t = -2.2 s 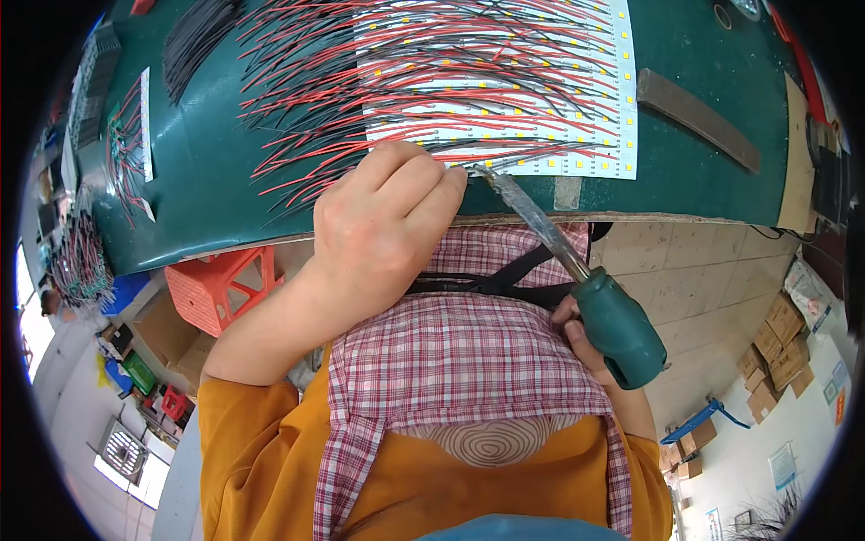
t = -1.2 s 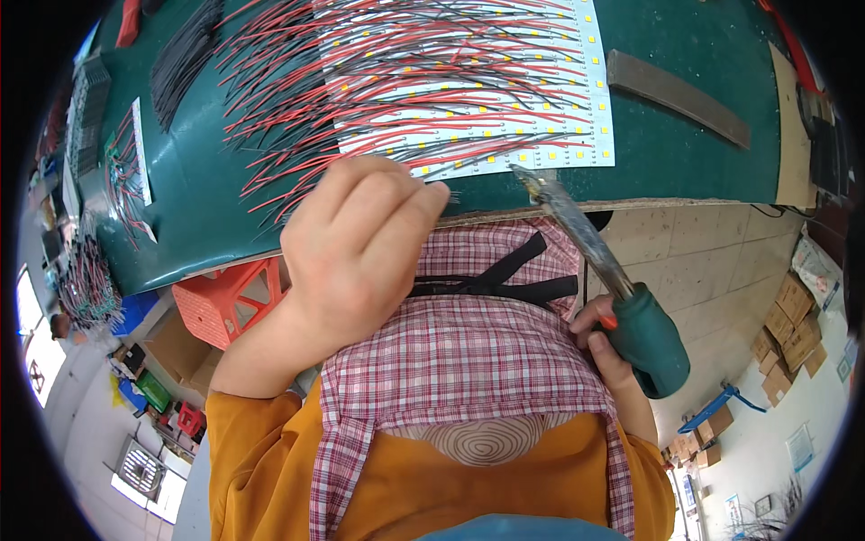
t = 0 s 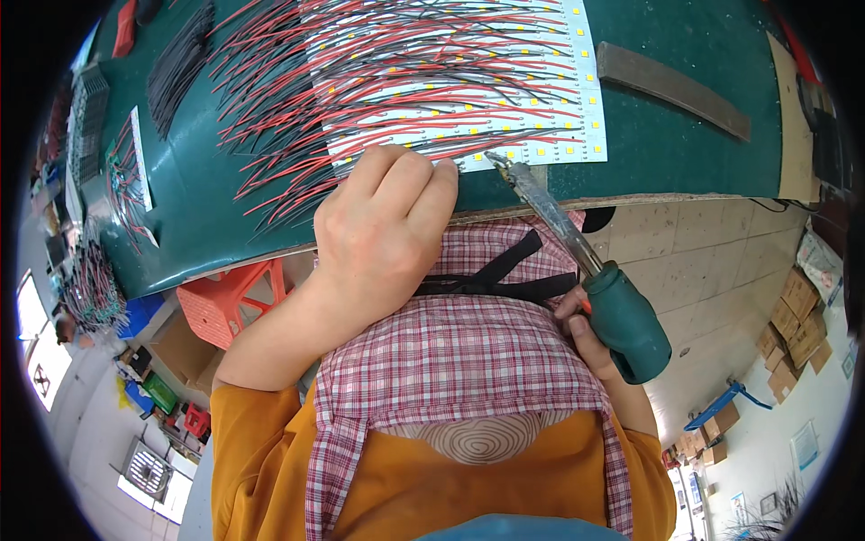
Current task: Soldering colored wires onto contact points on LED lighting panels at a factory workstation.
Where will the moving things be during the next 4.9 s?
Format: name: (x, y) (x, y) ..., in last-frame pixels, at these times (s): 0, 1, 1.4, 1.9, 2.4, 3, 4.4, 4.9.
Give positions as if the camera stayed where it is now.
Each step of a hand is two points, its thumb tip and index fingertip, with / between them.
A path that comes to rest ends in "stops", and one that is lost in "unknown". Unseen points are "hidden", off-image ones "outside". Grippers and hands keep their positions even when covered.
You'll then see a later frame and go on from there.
green soldering gun: (604, 284) (596, 292) (609, 292) (621, 295) (603, 295) (615, 293) (625, 299) (617, 300)
left hand: (422, 188)/(446, 167) (447, 187)/(473, 160) (447, 187)/(475, 160) (467, 195)/(500, 164) (478, 188)/(504, 158) (475, 182)/(500, 160) (500, 175)/(532, 159) (524, 169)/(550, 153)
right hand: (555, 320)/(558, 307) (555, 315)/(571, 298) (558, 320)/(559, 309) (571, 320)/(573, 310) (558, 320)/(575, 297) (565, 322)/(566, 309) (575, 326)/(579, 308) (565, 322)/(567, 314)

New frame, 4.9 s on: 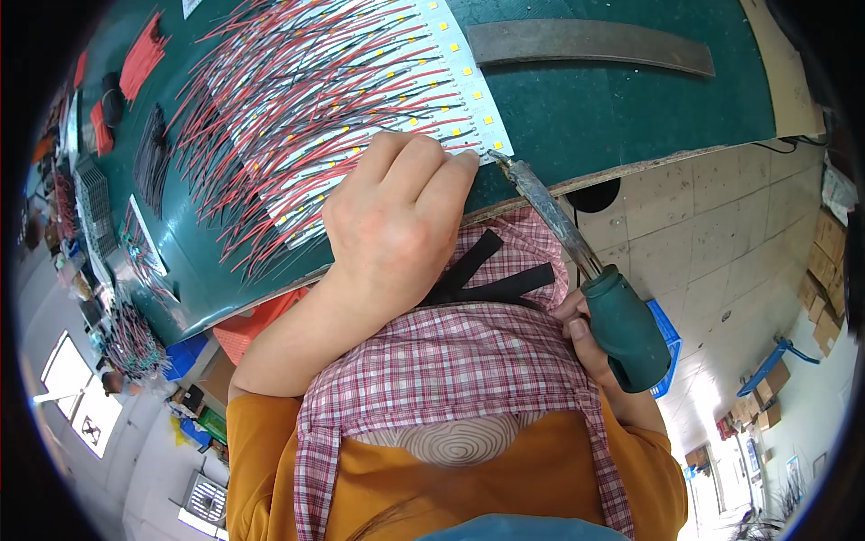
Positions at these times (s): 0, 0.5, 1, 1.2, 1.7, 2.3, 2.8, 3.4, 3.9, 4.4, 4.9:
green soldering gun: (607, 288) (608, 287) (633, 255) (654, 236) (638, 199) (738, 229) (762, 221) (701, 170) (671, 113) (655, 103) (631, 114)
LED panel covered with red and black wires: (351, 104) (351, 104) (351, 104) (351, 104) (371, 75) (376, 134) (82, 404) (127, 330) stops
green circuit board wired to an LED strip: (139, 250) (139, 250) (139, 250) (139, 250) (139, 250) (139, 250) (139, 250) (139, 250) (120, 221) (91, 240) (115, 203)
left hand: (447, 181)/(466, 159) (453, 182)/(469, 155) (457, 184)/(480, 157) (335, 155)/(316, 109) (447, 232)/(401, 141) (402, 250)/(383, 211) (88, 422)/(78, 419) (144, 242)/(129, 245) (102, 210)/(103, 201) (72, 211)/(72, 199) (106, 164)/(99, 151)
right hand: (553, 319)/(553, 311) (560, 314)/(566, 302) (581, 300)/(585, 267) (595, 280)/(608, 241) (581, 249)/(588, 203) (676, 256)/(686, 207) (693, 244)/(710, 193) (626, 220)/(641, 165) (602, 184)/(616, 128) (587, 175)/(604, 121) (568, 193)/(589, 137)

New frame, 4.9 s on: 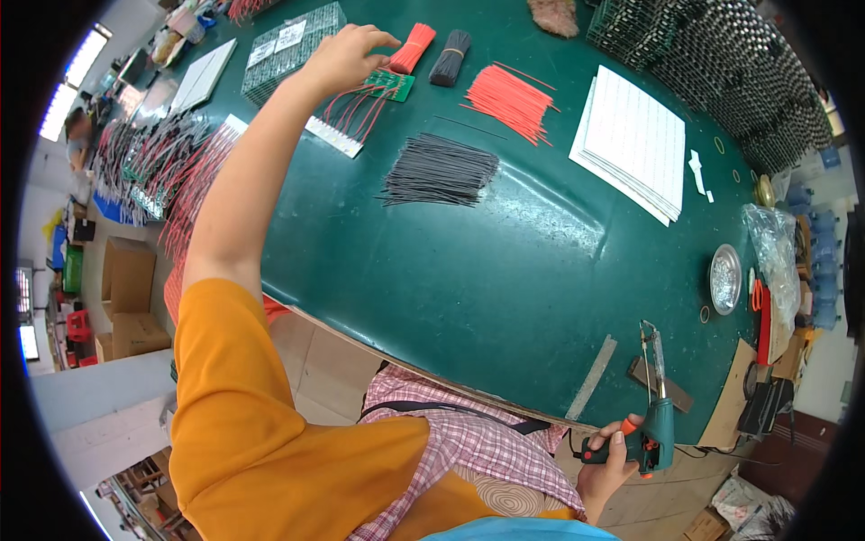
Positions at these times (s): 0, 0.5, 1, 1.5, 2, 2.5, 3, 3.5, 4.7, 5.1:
green soldering gun: (658, 417) (656, 391) (696, 402) (703, 390) (703, 381) (700, 388) (693, 404) (687, 388) (688, 393) (691, 406)
white LED panel with yellow diodes: (632, 141) (632, 141) (638, 142) (639, 138) (638, 136) (641, 137) (642, 142) (642, 143) (582, 338) (574, 336)
left hand: (381, 67)/(390, 49) (394, 146)/(407, 117) (632, 209)/(636, 170) (636, 200)/(639, 170) (637, 195)/(639, 166) (632, 194)/(638, 166) (628, 183)/(628, 169) (610, 175)/(609, 154) (488, 364)/(504, 346) (505, 400)/(567, 334)
right hand: (617, 433)/(634, 416) (619, 412)/(633, 392) (671, 412)/(673, 396) (688, 411)/(687, 395) (692, 410)/(691, 395) (692, 411)/(692, 395) (689, 415)/(688, 397) (676, 406)/(675, 385) (676, 405)/(676, 382) (664, 411)/(682, 396)

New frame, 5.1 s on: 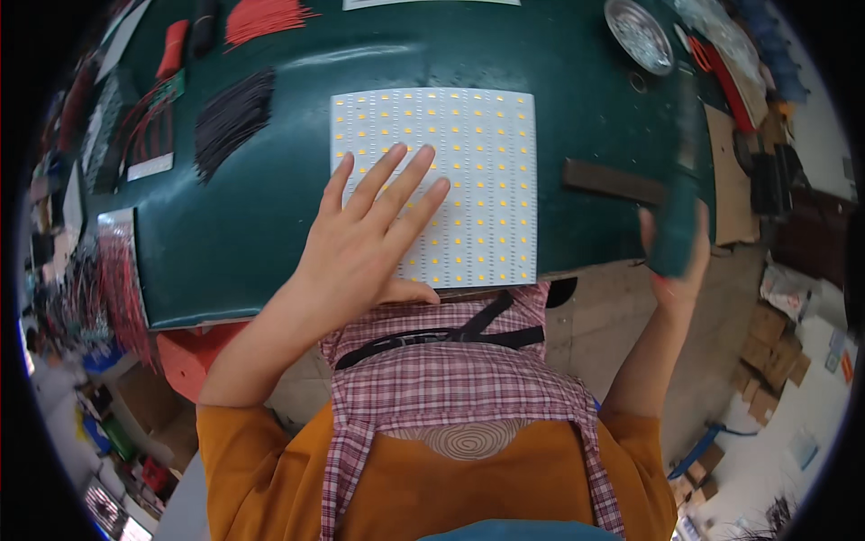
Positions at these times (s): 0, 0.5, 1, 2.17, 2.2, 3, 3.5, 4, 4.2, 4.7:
green soldering gun: (679, 203) (619, 186) (621, 192) (672, 180) (670, 179) (651, 176) (655, 175) (656, 157) (625, 156) (621, 190)
white LED panel with yellow diodes: (435, 185) (447, 191) (459, 197) (420, 68) (421, 76) (422, 180) (374, 480) (478, 165) (486, 171) (480, 192)
right hand: (645, 222)/(660, 194) (625, 210)/(628, 179) (622, 213)/(627, 178) (653, 197)/(666, 166) (653, 198)/(666, 168) (643, 189)/(652, 161) (648, 188)/(660, 160) (644, 183)/(656, 150) (628, 183)/(639, 151) (644, 199)/(635, 177)

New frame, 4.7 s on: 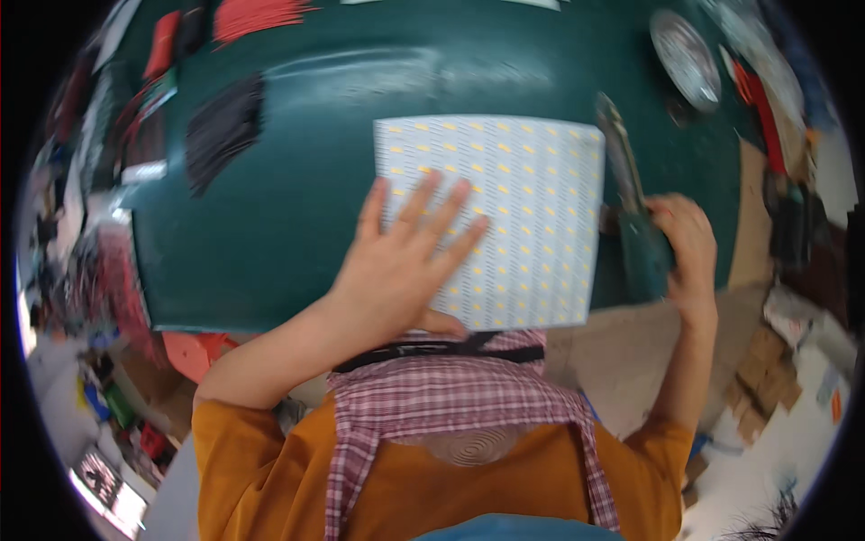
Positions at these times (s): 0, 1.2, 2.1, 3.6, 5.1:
green soldering gun: (639, 230) (693, 249) (679, 248) (579, 208) (530, 264)
small bunch of red wires: hidden (250, 20) hidden (245, 126) (323, 153)
left hand: (455, 335)/(486, 226) outside (307, 44)/(297, 37) (278, 135)/(288, 109) (358, 153)/(372, 133)
right hand: (661, 243)/(657, 221) (654, 293)/(654, 248) (631, 303)/(636, 254) (543, 298)/(535, 230) (476, 326)/(484, 285)

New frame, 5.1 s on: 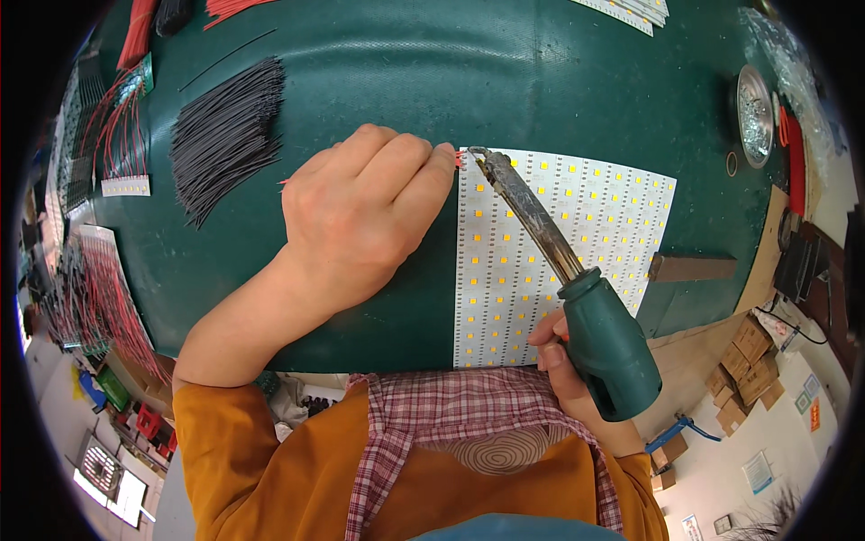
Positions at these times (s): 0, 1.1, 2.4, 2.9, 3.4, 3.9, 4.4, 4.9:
green soldering gun: (589, 298) (586, 287) (609, 310) (584, 322) (604, 317) (595, 325) (579, 331) (603, 332)
small bunch of red wires: (372, 168) (372, 168) (371, 222) (377, 216) (374, 217) (378, 237) stops
left hand: (417, 169)/(441, 149) (425, 170)/(446, 148) (410, 223)/(433, 195) (416, 222)/(440, 195) (422, 217)/(437, 197) (413, 241)/(431, 214) (418, 239)/(442, 217) (419, 239)/(443, 216)
right hand: (533, 355)/(543, 315) (533, 346)/(532, 323) (543, 370)/(549, 340) (541, 363)/(547, 343) (536, 368)/(541, 344) (543, 373)/(550, 341) (533, 375)/(532, 356) (539, 377)/(548, 355)

